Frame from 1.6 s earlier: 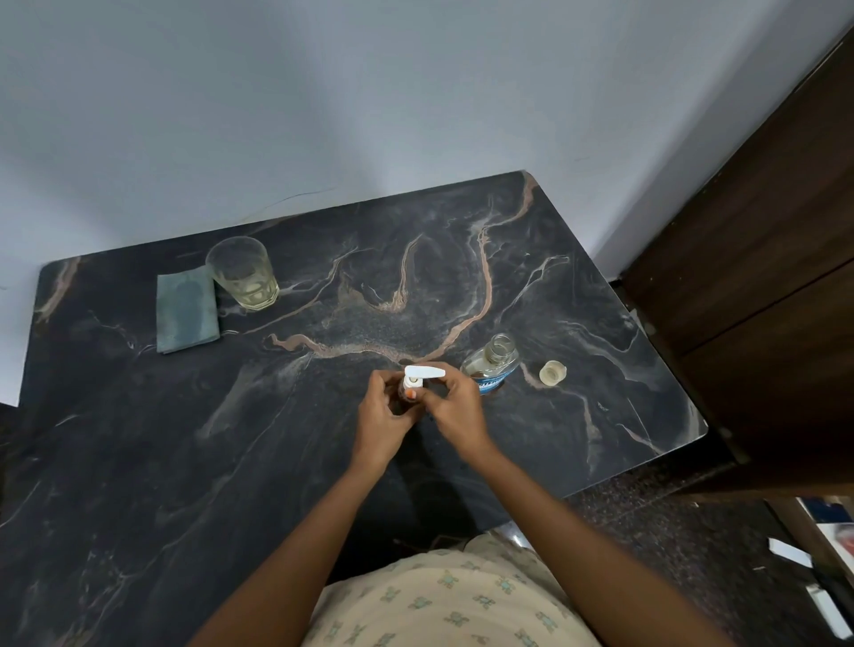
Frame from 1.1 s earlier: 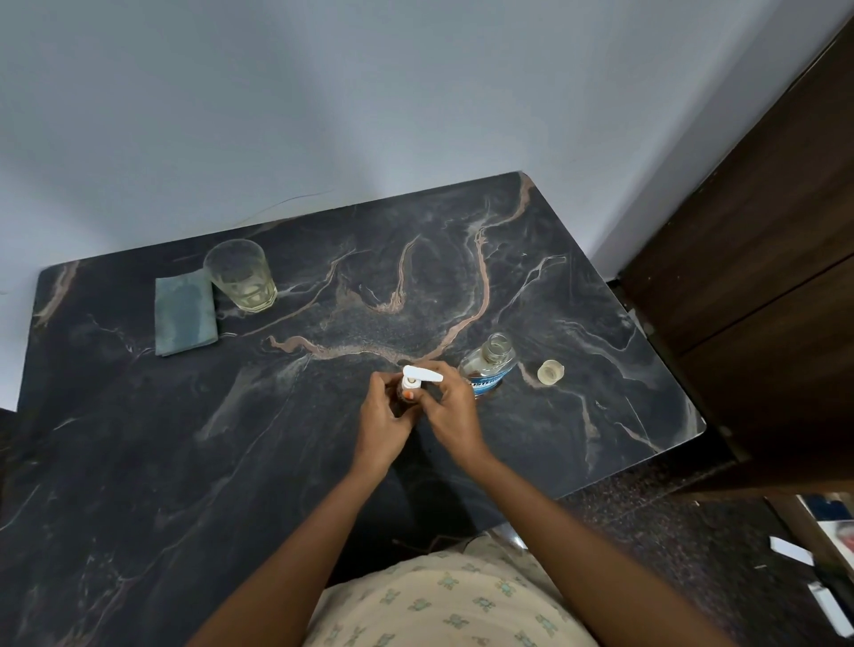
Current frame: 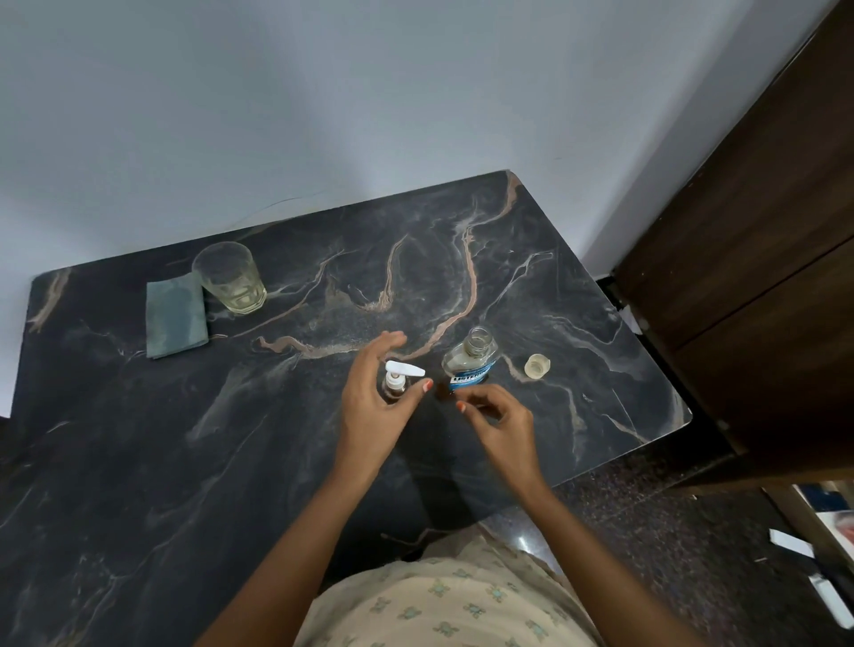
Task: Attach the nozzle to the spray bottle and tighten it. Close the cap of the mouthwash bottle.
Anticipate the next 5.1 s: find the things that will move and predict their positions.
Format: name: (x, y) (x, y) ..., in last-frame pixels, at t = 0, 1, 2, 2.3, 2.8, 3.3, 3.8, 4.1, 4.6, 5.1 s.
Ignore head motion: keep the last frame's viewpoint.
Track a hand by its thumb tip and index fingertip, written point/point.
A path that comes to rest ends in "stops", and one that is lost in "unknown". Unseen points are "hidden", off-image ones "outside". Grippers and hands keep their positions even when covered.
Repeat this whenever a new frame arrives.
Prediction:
translucent mouthwash cap: (536, 365) (536, 364) (491, 333) (483, 341) stops
left hand: (426, 383)/(408, 337) (488, 363)/(470, 335) (491, 365)/(473, 336) (491, 364)/(472, 339) (490, 366)/(470, 340) (491, 365)/(474, 340) (490, 365)/(470, 338) (489, 367)/(470, 339) (488, 368)/(469, 338) (487, 375)/(456, 332)
right hand: (461, 406)/(455, 393) (530, 377)/(539, 359) (490, 345)/(482, 320) (494, 342)/(464, 330) (470, 344)/(479, 324) (481, 341)/(475, 324) (480, 341)/(461, 321) (481, 342)/(460, 317) (481, 348)/(465, 324) (480, 367)/(487, 329)

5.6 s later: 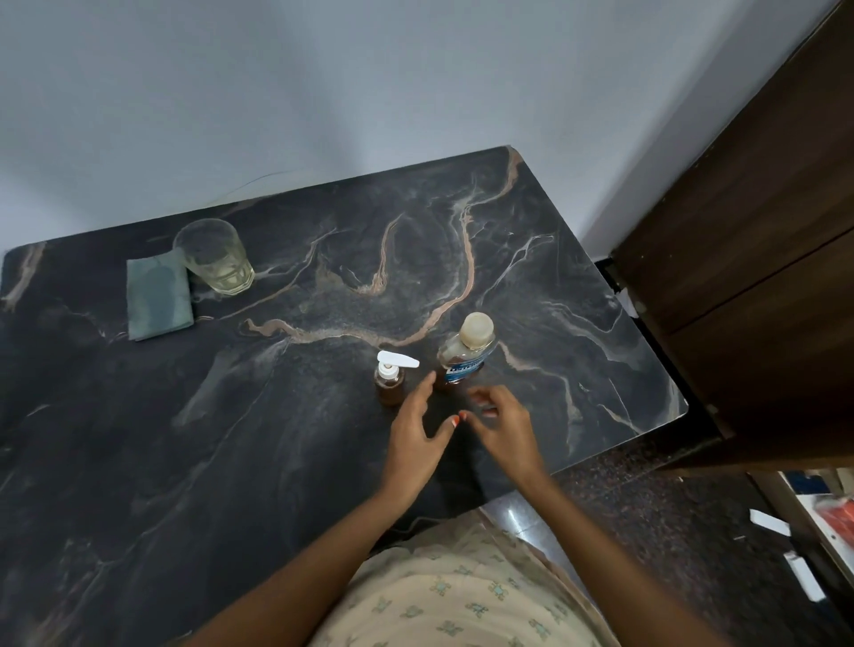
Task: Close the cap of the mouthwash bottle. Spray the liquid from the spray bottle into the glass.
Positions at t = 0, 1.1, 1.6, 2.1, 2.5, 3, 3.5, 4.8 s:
clear drinking glass: (215, 256) (215, 256) (214, 251) (219, 273) (238, 353) (301, 421) (313, 426) (310, 426)
left hand: (454, 420)/(433, 372) (224, 327)/(188, 302) (234, 276)/(195, 240) (241, 304)/(204, 259) (267, 390)/(221, 334) (326, 456)/(283, 395) (332, 467)/(293, 404) (338, 462)/(294, 399)
right hand: (462, 414)/(465, 393) (233, 337)/(263, 284) (208, 278)/(235, 237) (216, 302)/(235, 257) (230, 387)/(251, 330) (301, 455)/(318, 394) (320, 468)/(334, 397) (404, 395)/(383, 356)

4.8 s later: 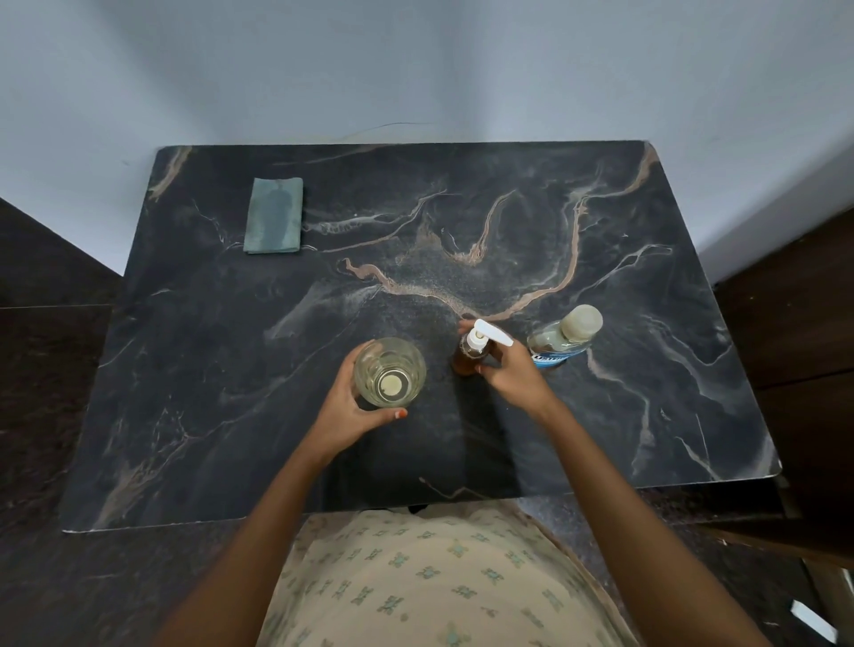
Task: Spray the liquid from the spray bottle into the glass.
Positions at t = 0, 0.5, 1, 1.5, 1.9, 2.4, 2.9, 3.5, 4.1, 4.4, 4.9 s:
small amber spray bottle with white nozzle: (471, 350) (467, 363) (456, 378) (459, 380) (447, 378) (462, 386) (444, 397) stops
right hand: (480, 369)/(468, 326) (448, 381)/(467, 346) (429, 378)/(470, 362) (449, 406)/(452, 336) (425, 392)/(444, 335) (430, 394)/(466, 331) (430, 401)/(426, 351) (432, 403)/(422, 362) (433, 401)/(428, 370) stops

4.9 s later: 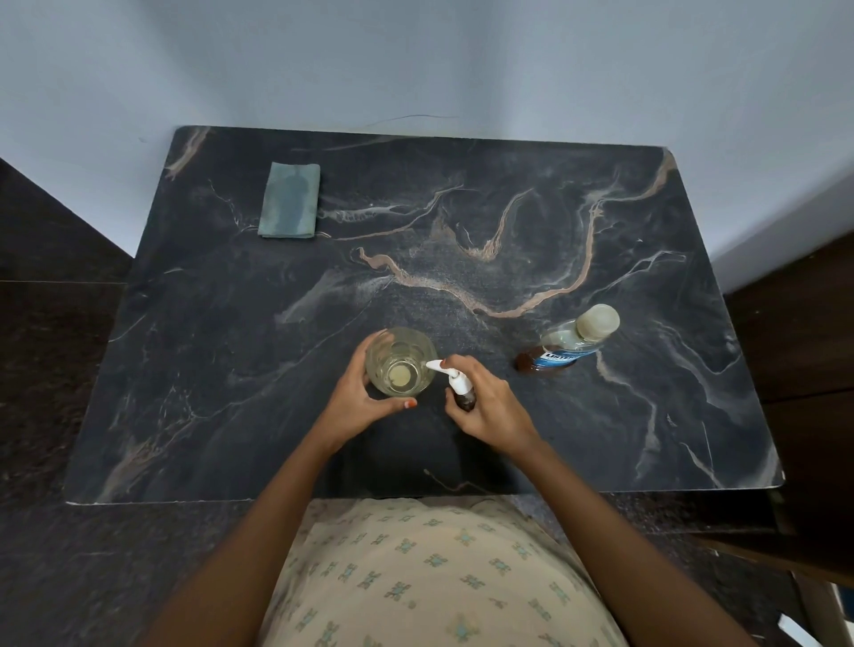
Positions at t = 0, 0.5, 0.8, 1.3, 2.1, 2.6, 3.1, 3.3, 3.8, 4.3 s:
small amber spray bottle with white nozzle: (462, 390) (462, 390) (462, 390) (463, 391) (465, 389) (465, 389) (463, 386) (469, 378) (481, 351) (483, 362)
right hand: (445, 392)/(440, 359) (444, 391)/(440, 359) (445, 392)/(440, 355) (445, 392)/(440, 354) (448, 390)/(446, 359) (447, 388)/(445, 355) (445, 389)/(441, 351) (444, 382)/(451, 336) (444, 357)/(466, 333) (448, 369)/(470, 343)

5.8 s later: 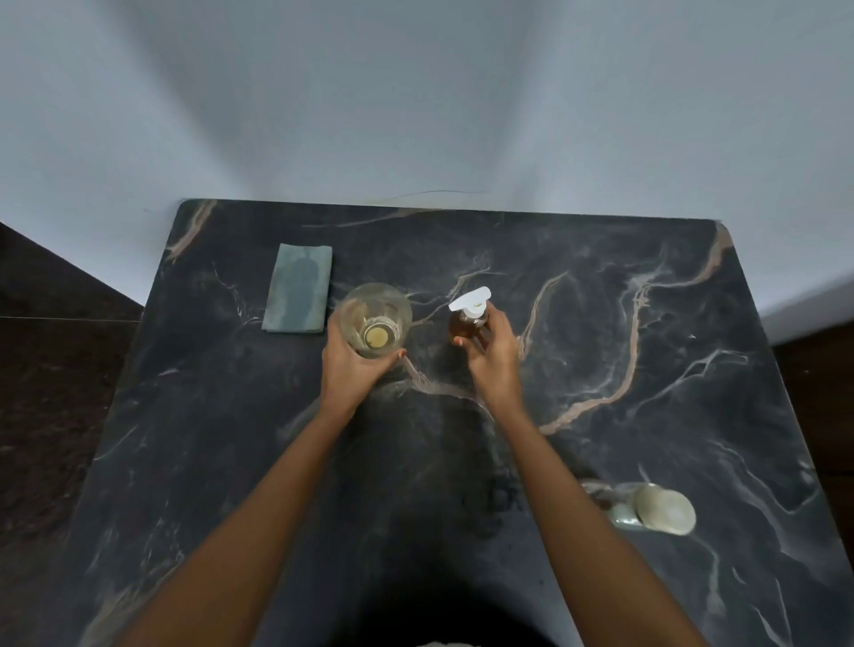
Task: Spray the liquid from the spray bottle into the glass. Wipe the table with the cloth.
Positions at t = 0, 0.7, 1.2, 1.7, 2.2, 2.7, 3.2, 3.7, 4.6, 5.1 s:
small amber spray bottle with white nozzle: (467, 317) (455, 267) stops
Listerine mouthwash bottle: (617, 504) (617, 504) (617, 504) (617, 504) (617, 504) (617, 504) (613, 487) (574, 342) (553, 267) (552, 269)
translucent mouthwash cap: (664, 510) (664, 510) (664, 510) (664, 510) (664, 510) (664, 510) (657, 488) (605, 317) (580, 228) (579, 230)
clear drinking glass: (375, 320) (368, 261) stops
left hand: (406, 353)/(357, 301) (396, 290)/(348, 249) (391, 303)/(348, 255) (422, 404)/(392, 350) (495, 499)/(483, 447) (580, 527)/(578, 464) (581, 496)/(584, 466) (546, 355)/(542, 326) (535, 278)/(531, 254) (514, 314)/(505, 282)
right hand: (458, 343)/(473, 305) (454, 291)/(463, 252) (454, 298)/(473, 261) (459, 382)/(472, 345) (513, 514)/(527, 471) (618, 528)/(635, 510) (605, 497)/(630, 465) (570, 359)/(587, 332) (558, 288)/(574, 264) (542, 323)/(555, 301)

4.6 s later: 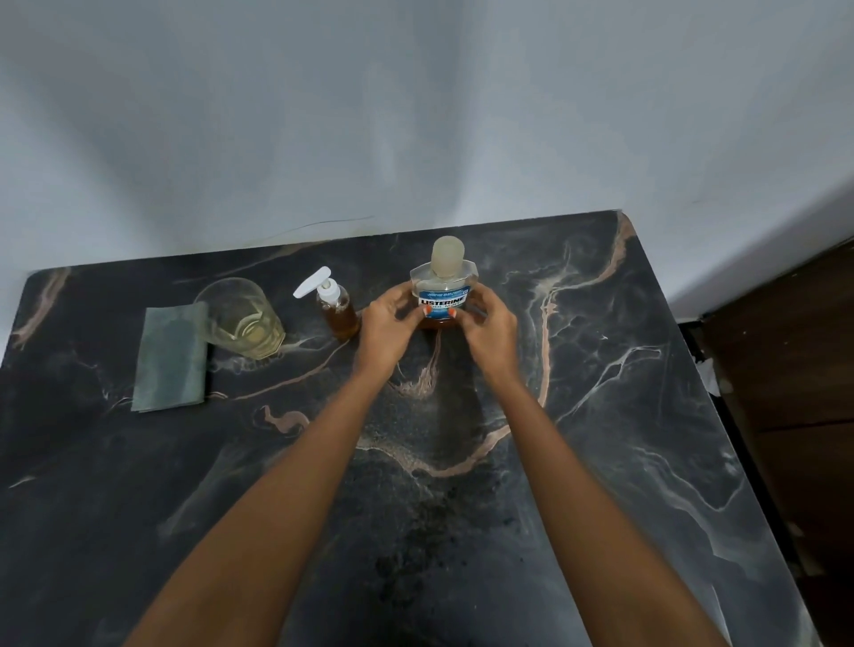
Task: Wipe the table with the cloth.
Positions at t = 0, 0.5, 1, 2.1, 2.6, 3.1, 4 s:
folded grey-green cloth: (171, 356) (171, 356) (171, 356) (165, 354) (178, 420) (306, 544) (415, 593)
left hand: (427, 307)/(420, 280) (410, 349)/(398, 314) (301, 401)/(289, 376) (151, 382)/(148, 382) (166, 447)/(150, 435) (277, 554)/(281, 550) (330, 597)/(330, 573)
right hand: (454, 312)/(468, 283) (441, 353)/(453, 327) (344, 396)/(357, 364) (191, 375)/(198, 355) (204, 441)/(209, 419) (345, 565)/(340, 539) (386, 636)/(417, 567)

